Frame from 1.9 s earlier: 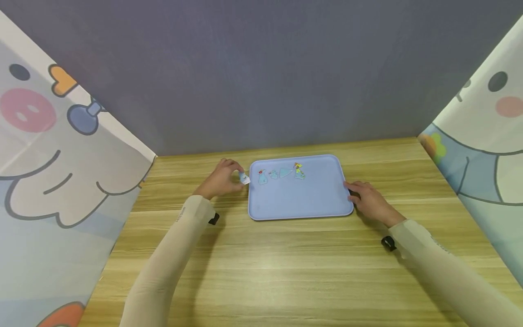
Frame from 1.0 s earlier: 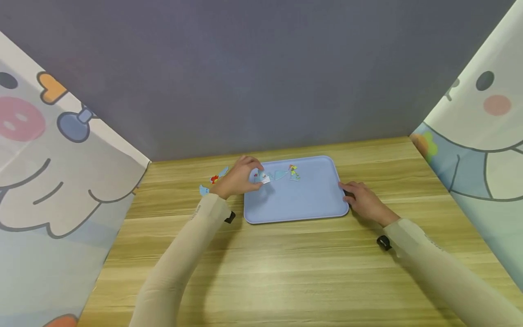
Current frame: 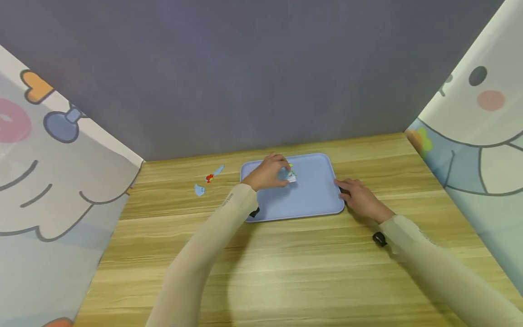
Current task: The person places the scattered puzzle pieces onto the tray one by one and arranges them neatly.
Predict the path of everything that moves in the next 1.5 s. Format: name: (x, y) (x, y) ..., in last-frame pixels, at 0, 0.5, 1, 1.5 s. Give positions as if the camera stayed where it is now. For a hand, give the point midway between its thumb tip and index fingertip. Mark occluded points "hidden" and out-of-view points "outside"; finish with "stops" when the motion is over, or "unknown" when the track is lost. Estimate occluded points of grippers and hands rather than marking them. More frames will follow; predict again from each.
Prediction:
light blue puzzle piece with white patch: (291, 177) (300, 175) stops
left hand: (289, 179) (301, 178) (304, 177) (300, 174)

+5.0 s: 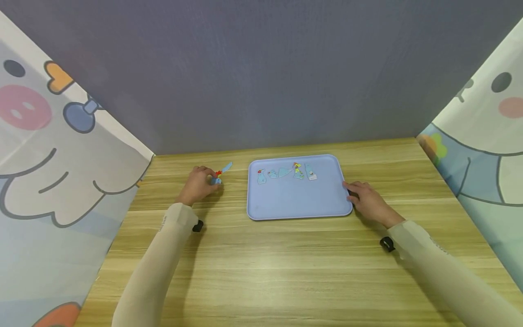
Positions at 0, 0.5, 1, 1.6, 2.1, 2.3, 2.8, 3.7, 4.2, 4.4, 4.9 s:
wide light blue puzzle piece: (217, 181) (224, 178) (239, 177) (258, 174) (279, 174) (287, 174) (306, 173) (319, 171) stops
left hand: (214, 183) (223, 181) (239, 180) (258, 177) (280, 178) (290, 178) (308, 177) (325, 174) (329, 174) (328, 173) (319, 167)

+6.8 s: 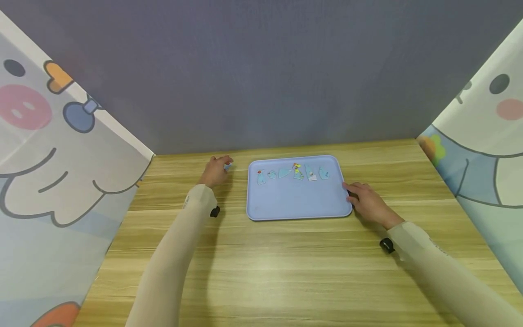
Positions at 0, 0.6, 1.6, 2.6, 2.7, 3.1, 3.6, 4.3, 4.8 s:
long narrow light blue puzzle piece: (228, 167) (225, 173) (227, 178) (226, 182) (226, 182) (227, 184) (227, 187) (230, 183) (246, 188)
left hand: (226, 166) (223, 174) (228, 180) (225, 184) (226, 184) (228, 184) (225, 188) (227, 184) (243, 190)

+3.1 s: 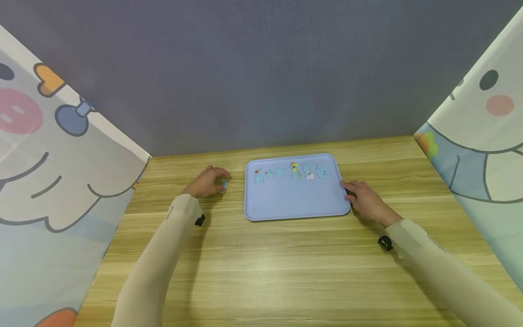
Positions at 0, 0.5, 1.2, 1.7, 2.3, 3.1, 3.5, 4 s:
long narrow light blue puzzle piece: (224, 184) (224, 187) (227, 183) (244, 188) (256, 198) stops
left hand: (225, 185) (222, 189) (224, 184) (241, 190) (253, 203) (252, 197) (242, 192) (228, 190)

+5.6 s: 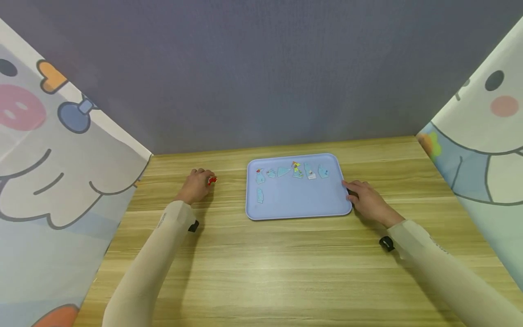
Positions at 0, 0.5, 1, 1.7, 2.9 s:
red puzzle piece: (212, 180) (213, 180) (216, 181) (238, 180) (272, 192)
left hand: (209, 183) (212, 182) (214, 183) (236, 186) (269, 196)

